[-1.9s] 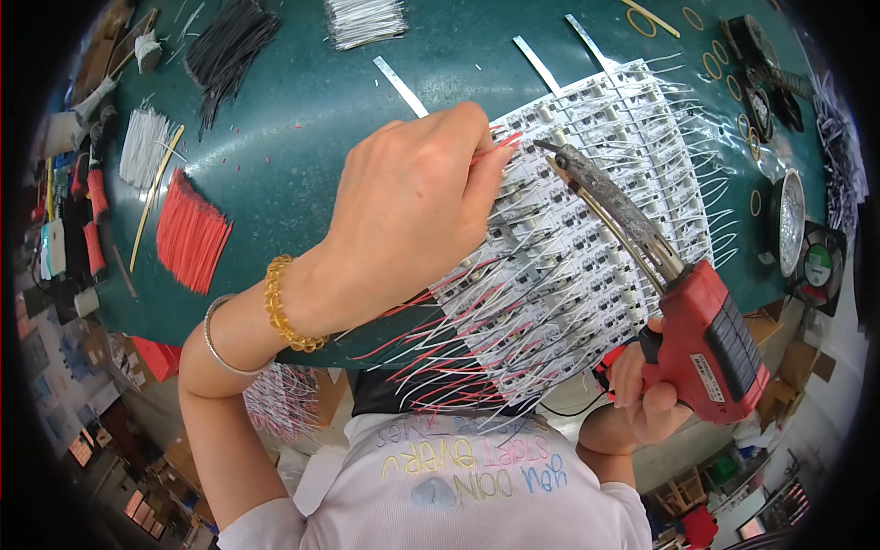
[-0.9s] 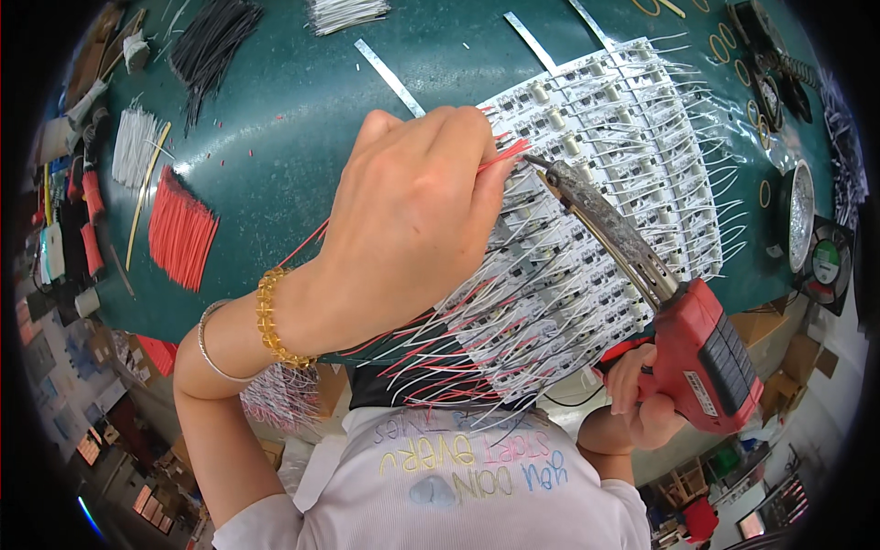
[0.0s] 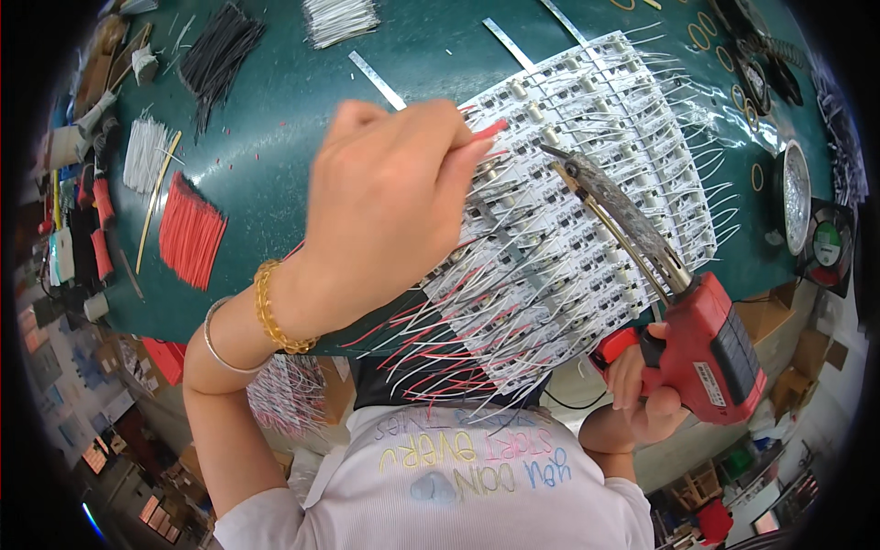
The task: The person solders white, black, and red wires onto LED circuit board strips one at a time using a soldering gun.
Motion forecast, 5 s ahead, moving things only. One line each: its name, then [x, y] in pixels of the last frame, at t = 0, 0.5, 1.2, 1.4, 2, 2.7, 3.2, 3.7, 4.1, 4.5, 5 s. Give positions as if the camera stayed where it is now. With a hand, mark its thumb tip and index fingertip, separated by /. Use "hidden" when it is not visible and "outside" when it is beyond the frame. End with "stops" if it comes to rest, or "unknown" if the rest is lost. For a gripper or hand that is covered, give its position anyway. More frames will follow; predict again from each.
red soldering gun: [694, 305] [681, 327] [688, 327] [696, 328] [677, 347] [682, 346] [703, 356] [677, 363] [683, 365] [694, 370] [678, 380]
small bunch of red wires: [481, 135] [499, 176] [502, 177] [511, 165] [496, 212] [492, 213] [489, 239] [517, 235] [523, 234] [526, 203] [535, 251]
left hand: [477, 153]/[459, 155] [500, 187]/[487, 192] [501, 184]/[488, 193] [496, 181]/[486, 190] [503, 212]/[491, 218] [507, 213]/[490, 220] [472, 239]/[467, 232] [520, 232]/[503, 248] [523, 230]/[507, 249] [512, 226]/[511, 225] [531, 249]/[527, 261]
right hand: [670, 410]/[657, 312] [664, 417]/[650, 334] [671, 414]/[653, 322] [670, 421]/[654, 328] [655, 432]/[637, 352] [659, 431]/[646, 339] [674, 436]/[661, 350] [655, 445]/[637, 364] [667, 447]/[649, 366] [661, 461]/[644, 376] [667, 456]/[643, 378]

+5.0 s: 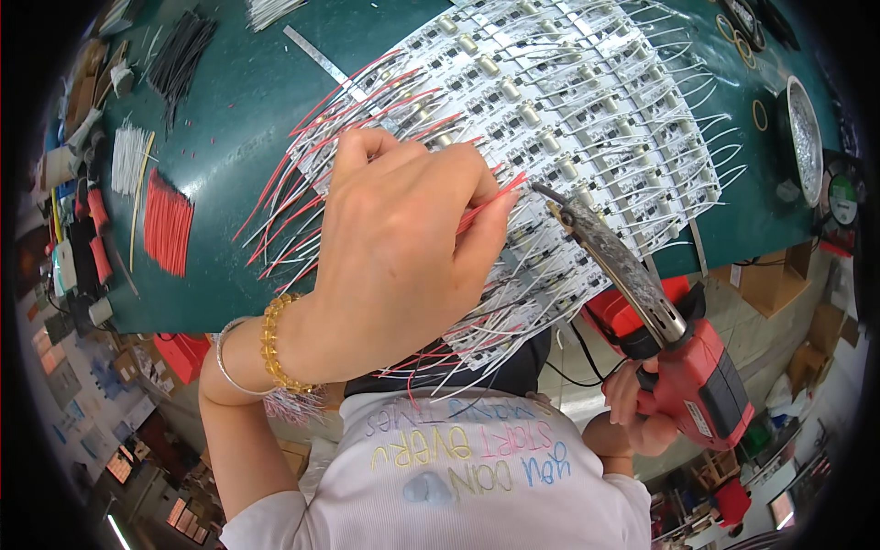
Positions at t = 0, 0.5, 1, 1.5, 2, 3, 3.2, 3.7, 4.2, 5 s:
red soldering gun: [685, 352] [695, 343] [690, 324] [697, 332] [715, 331] [682, 361] [691, 363] [708, 358] [695, 380] [690, 374]
small bunch of red wires: [490, 201] [493, 202] [488, 200] [488, 199] [414, 177] [516, 231] [513, 230] [451, 204] [539, 242] [539, 244]
left hand: [486, 200]/[478, 211] [492, 197]/[477, 212] [496, 196]/[474, 212] [491, 199]/[473, 210] [399, 202]/[405, 187] [513, 229]/[503, 245] [511, 229]/[501, 245] [444, 242]/[446, 239] [525, 250]/[521, 268] [526, 252]/[520, 272]
right hand: [672, 444]/[644, 350] [678, 429]/[652, 342] [679, 417]/[651, 334] [682, 428]/[660, 335] [695, 431]/[664, 326] [672, 443]/[644, 359] [677, 454]/[656, 361] [688, 442]/[671, 352] [676, 469]/[665, 382] [668, 468]/[655, 384]

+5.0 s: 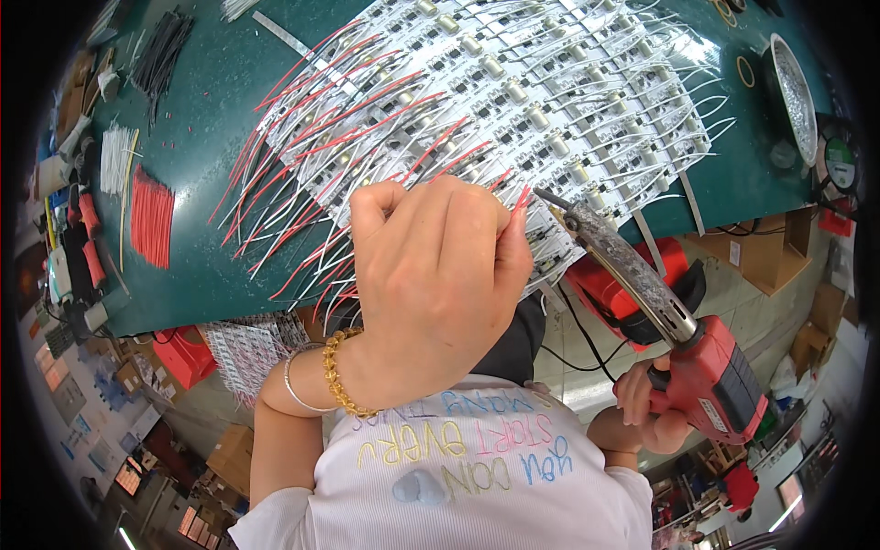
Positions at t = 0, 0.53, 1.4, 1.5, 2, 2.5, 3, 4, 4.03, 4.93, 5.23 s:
red soldering gun: [696, 348] [703, 366] [692, 366] [687, 367] [701, 369] [717, 378] [682, 382] [729, 253] [728, 251] [737, 249] [757, 252]
small bunch of red wires: [518, 203] [544, 231] [541, 226] [539, 226] [541, 224] [555, 288] [557, 249] [334, 0] outside outside outside
long thin metal strip: [545, 88] [545, 88] [545, 88] [545, 88] [545, 88] [545, 88] [545, 88] [538, 87] [536, 85] [543, 75] [555, 72]
left hand: [506, 214]/[498, 233] [519, 241]/[521, 260] [521, 238]/[515, 260] [521, 237]/[515, 260] [519, 239]/[517, 257] [507, 288]/[504, 293] [529, 258]/[534, 265] [315, 38]/[307, 32] [318, 25]/[309, 21] outside outside
right hand: [677, 452]/[658, 360] [695, 445]/[672, 358] [673, 458]/[658, 375] [683, 440]/[661, 365] [684, 450]/[667, 363] [699, 451]/[685, 360] [683, 437]/[657, 386] [660, 268]/[680, 248] [658, 265]/[674, 246] [658, 247]/[662, 245] [677, 243]/[678, 240]

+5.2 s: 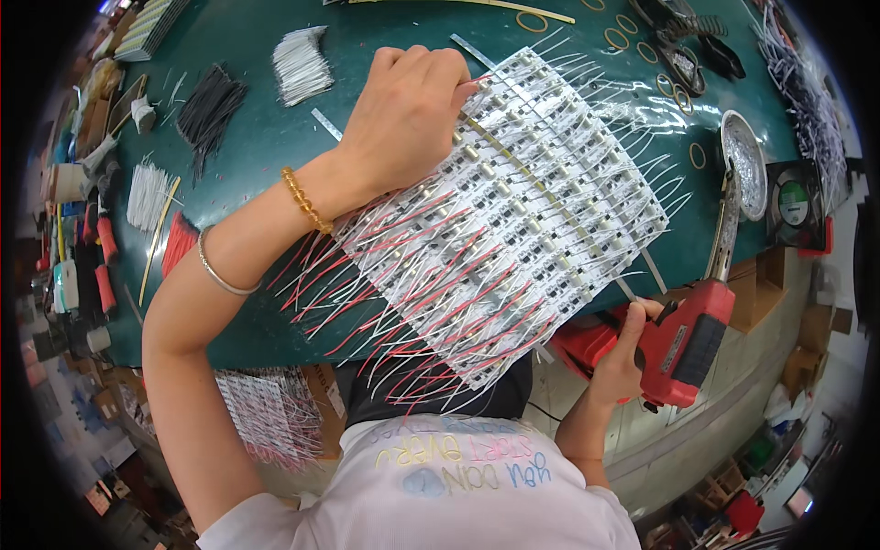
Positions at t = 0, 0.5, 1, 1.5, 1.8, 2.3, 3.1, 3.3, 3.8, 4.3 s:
red soldering gun: [705, 302] [724, 329] [706, 341] [684, 334] [683, 334] [683, 316] [688, 314] [689, 317] [685, 331] [671, 330]
small bunch of red wires: [476, 81] [469, 72] [450, 56] [423, 77] [407, 86] [389, 81] [452, 222] [439, 221] [440, 225] [447, 219]
long thin metal strip: [545, 188] [544, 188] [533, 202] [517, 207] [510, 208] [486, 230] [489, 209] [481, 210] stops
left hand: [468, 91]/[463, 90] [460, 82]/[450, 84] [447, 69]/[434, 73] [415, 87]/[406, 91] [403, 96]/[395, 101] [385, 95]/[375, 101] [431, 211]/[431, 209] [417, 215]/[420, 216] [420, 223]/[423, 213] [420, 219]/[439, 190]
right hand: [638, 306]/[639, 303] [645, 315]/[685, 304] [615, 334]/[660, 315] [595, 333]/[607, 322] [597, 330]/[614, 322] [598, 323]/[635, 305] [606, 316]/[652, 297] [603, 318]/[649, 299] [602, 324]/[635, 311] [598, 330]/[619, 314]

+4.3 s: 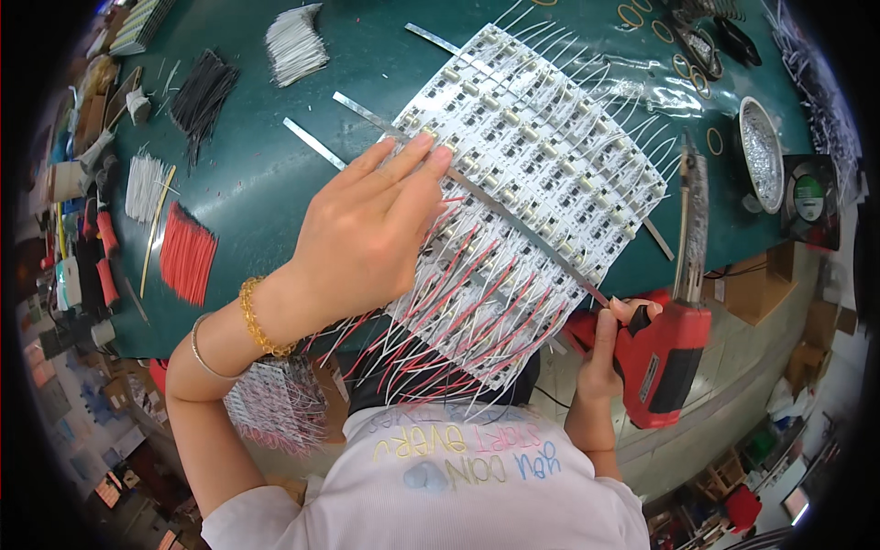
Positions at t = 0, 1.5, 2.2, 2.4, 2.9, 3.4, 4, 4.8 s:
red soldering gun: [682, 322] [718, 105] [634, 138] [647, 135] [628, 133] [675, 144] [646, 164] [705, 164]
small bunch of red wires: [448, 201] [413, 105] [415, 103] [420, 101] [417, 101] [421, 102] hidden hidden
left hand: [420, 201]/[440, 170] [407, 115]/[388, 125] [414, 112]/[394, 126] [416, 111]/[396, 125] [415, 111]/[394, 125] [407, 112]/[389, 122] [422, 130]/[408, 130] [428, 127]/[409, 129]
right hand: [606, 318]/[629, 303] [731, 218]/[688, 146] [666, 235]/[636, 200] [673, 242]/[644, 189] [666, 231]/[636, 187] [705, 251]/[658, 186] [675, 266]/[644, 226] [717, 272]/[668, 198]

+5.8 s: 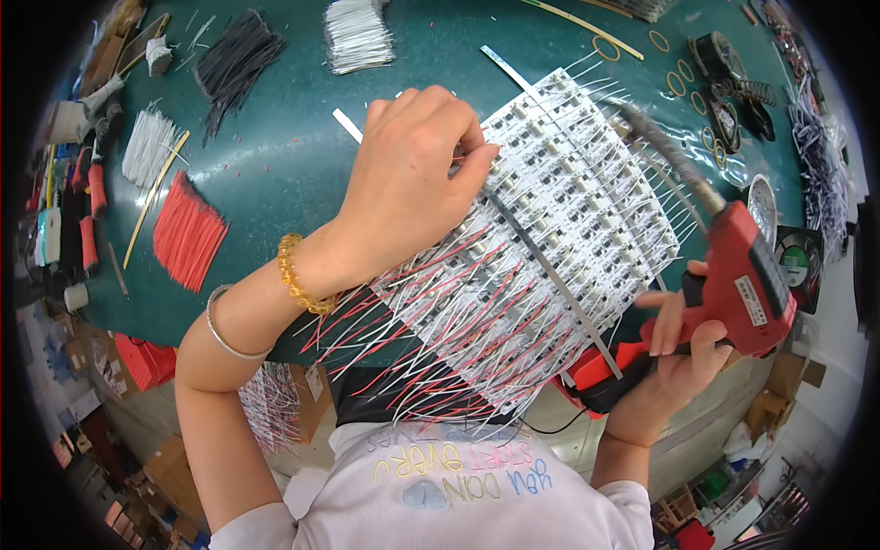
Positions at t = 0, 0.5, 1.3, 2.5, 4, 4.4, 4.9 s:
red soldering gun: [733, 239] [732, 246] [732, 287] [671, 304] [686, 333] [663, 324] [671, 329]
small bunch of red wires: hidden hidden [172, 236] [498, 172] [524, 190] stops
left hand: [483, 153]/[466, 156] [432, 156]/[415, 139] [175, 231]/[169, 234] [509, 177]/[488, 174] [517, 203]/[509, 200] [522, 199]/[510, 196] [524, 200]/[509, 195]
right hand: [722, 328]/[690, 257] [717, 315]/[695, 261] [714, 364]/[695, 292] [671, 393]/[643, 324] [665, 413]/[649, 338] [654, 408]/[629, 346] [654, 407]/[637, 333]

